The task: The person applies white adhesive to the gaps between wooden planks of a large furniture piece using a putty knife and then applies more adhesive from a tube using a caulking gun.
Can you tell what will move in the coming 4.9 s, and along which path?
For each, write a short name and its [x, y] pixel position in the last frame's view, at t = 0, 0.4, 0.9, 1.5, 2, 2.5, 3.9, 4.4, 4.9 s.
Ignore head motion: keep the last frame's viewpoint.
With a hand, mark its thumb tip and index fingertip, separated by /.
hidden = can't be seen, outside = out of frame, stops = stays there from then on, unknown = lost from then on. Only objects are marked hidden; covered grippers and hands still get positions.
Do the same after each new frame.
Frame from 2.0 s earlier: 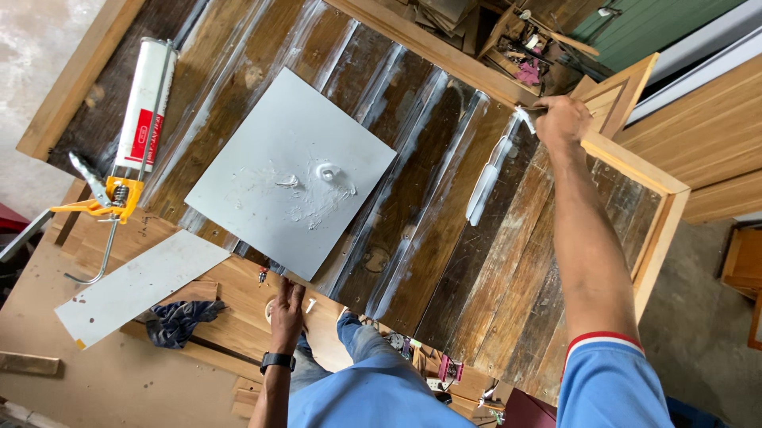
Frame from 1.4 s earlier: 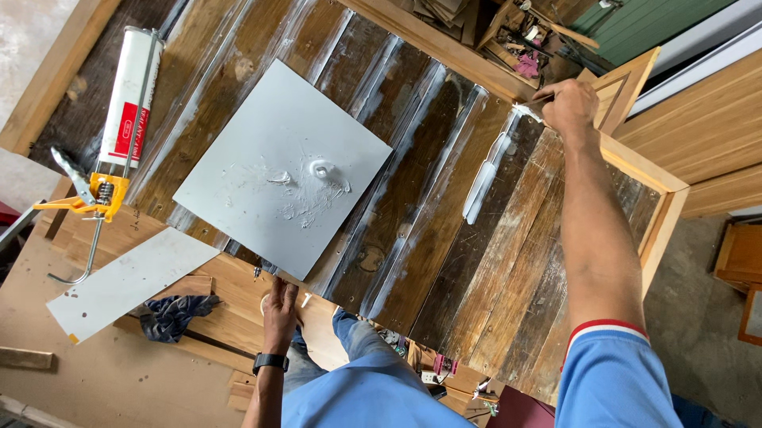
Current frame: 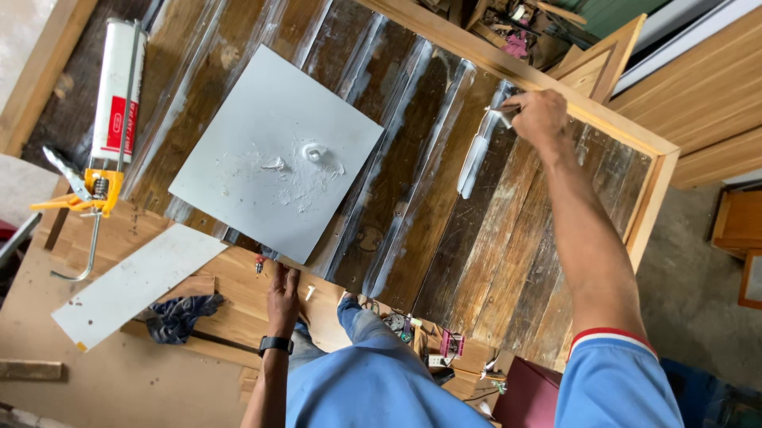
putty knife: [504, 113] [485, 158] [463, 218] [469, 197] [459, 199] [467, 194] [469, 180] [470, 175] [465, 186]
right hand: [519, 118]/[495, 106] [504, 166]/[484, 158] [480, 225]/[462, 221] [485, 215]/[470, 201] [482, 224]/[463, 210] [493, 215]/[473, 199] [494, 193]/[464, 179] [497, 193]/[470, 179] [485, 194]/[460, 188]

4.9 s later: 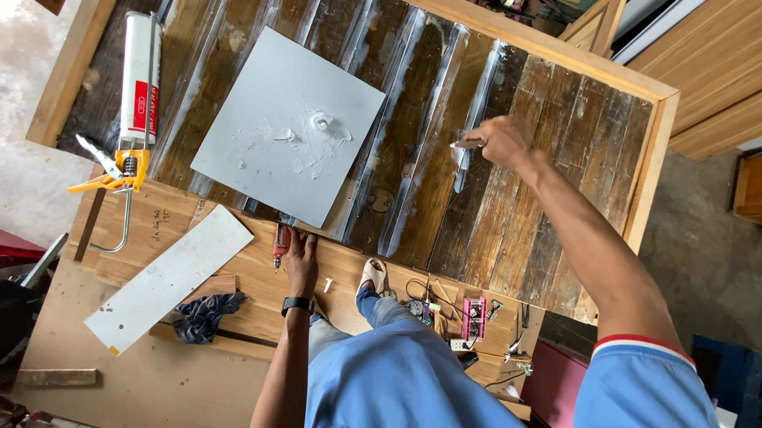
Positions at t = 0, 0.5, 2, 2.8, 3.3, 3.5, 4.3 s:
putty knife: [468, 144] [468, 173] [334, 117] [324, 121] [391, 140] [465, 167] [463, 178]
left hand: [313, 236]/[293, 227] [313, 236]/[290, 227] [303, 227]/[288, 218] [313, 226]/[317, 224] [267, 251]/[267, 241] [246, 297]/[247, 289] [240, 304]/[244, 299]
right hand: [488, 149]/[464, 146] [484, 177]/[469, 177] [354, 117]/[340, 113] [335, 117]/[331, 128] [394, 156]/[397, 135] [476, 173]/[471, 159] [469, 177]/[460, 171]

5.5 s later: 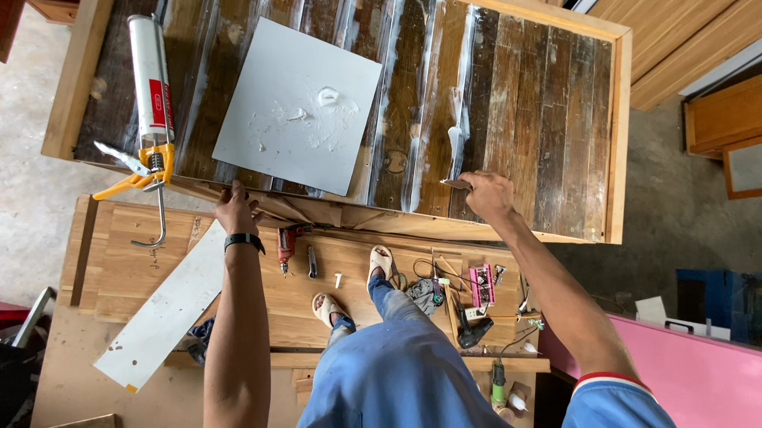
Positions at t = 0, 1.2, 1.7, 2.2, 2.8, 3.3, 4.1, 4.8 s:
putty knife: [456, 183] [460, 135] [460, 162] [460, 184] [460, 201] [463, 199] [453, 221] [462, 209]
right hand: [476, 195]/[458, 185] [472, 141]/[460, 142] [478, 163]/[457, 162] [484, 189]/[458, 184] [478, 211]/[458, 204] [467, 214]/[461, 202] [455, 253]/[457, 226] [474, 215]/[454, 211]

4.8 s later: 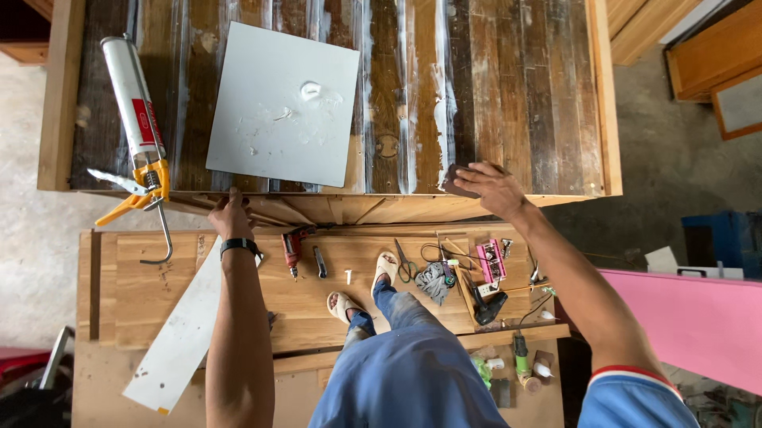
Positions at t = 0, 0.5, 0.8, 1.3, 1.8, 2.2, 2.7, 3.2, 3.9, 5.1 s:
putty knife: [458, 181] [461, 171] [441, 174] [462, 170] [453, 169] [462, 171] [469, 101] [443, 88] [445, 138] [455, 205]
right hand: [471, 185]/[451, 184] [485, 175]/[458, 170] [455, 167]/[433, 176] [477, 178]/[460, 182] [477, 174]/[448, 177] [480, 183]/[454, 183] [478, 113]/[463, 99] [452, 93]/[439, 95] [460, 144]/[442, 144] [473, 207]/[447, 204]

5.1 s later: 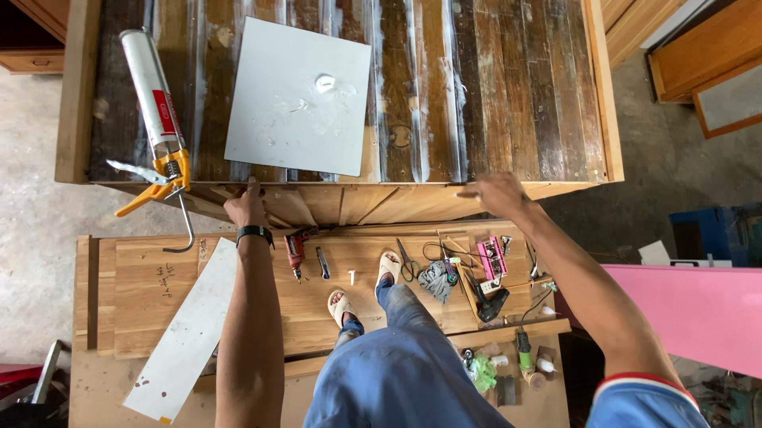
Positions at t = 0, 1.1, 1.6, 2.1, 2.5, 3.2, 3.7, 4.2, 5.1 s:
putty knife: [467, 193] [458, 173] [459, 174] [483, 175] [458, 160] [464, 172] [489, 155] [454, 85] [461, 79]
right hand: [485, 194]/[459, 192] [474, 194]/[466, 189] [472, 192]/[463, 184] [500, 194]/[484, 185] [470, 170]/[455, 163] [482, 186]/[460, 182] [482, 163]/[478, 155] [461, 93]/[456, 89] [479, 90]/[467, 91]

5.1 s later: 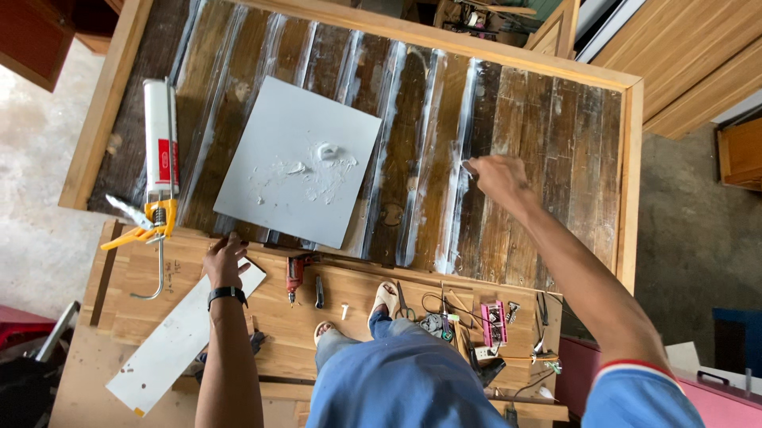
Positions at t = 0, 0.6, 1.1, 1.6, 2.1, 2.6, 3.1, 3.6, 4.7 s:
putty knife: [469, 166] [463, 222] [478, 73] [462, 138] [447, 250] [482, 358] [456, 359] [454, 322] [452, 287]
left hand: [237, 233]/[235, 237] [235, 236]/[230, 241] [233, 244]/[232, 248] [234, 237]/[229, 243] [237, 231]/[235, 236] [233, 220]/[199, 207] [237, 204]/[212, 206] [229, 206]/[215, 205] [250, 210]/[211, 215]
right hand: [485, 182]/[474, 179] [480, 219]/[463, 223] [499, 81]/[474, 75] [486, 152]/[463, 149] [469, 265]/[447, 254] [482, 369]/[487, 354] [451, 372]/[454, 359] [453, 335]/[453, 326] [455, 298]/[451, 295]

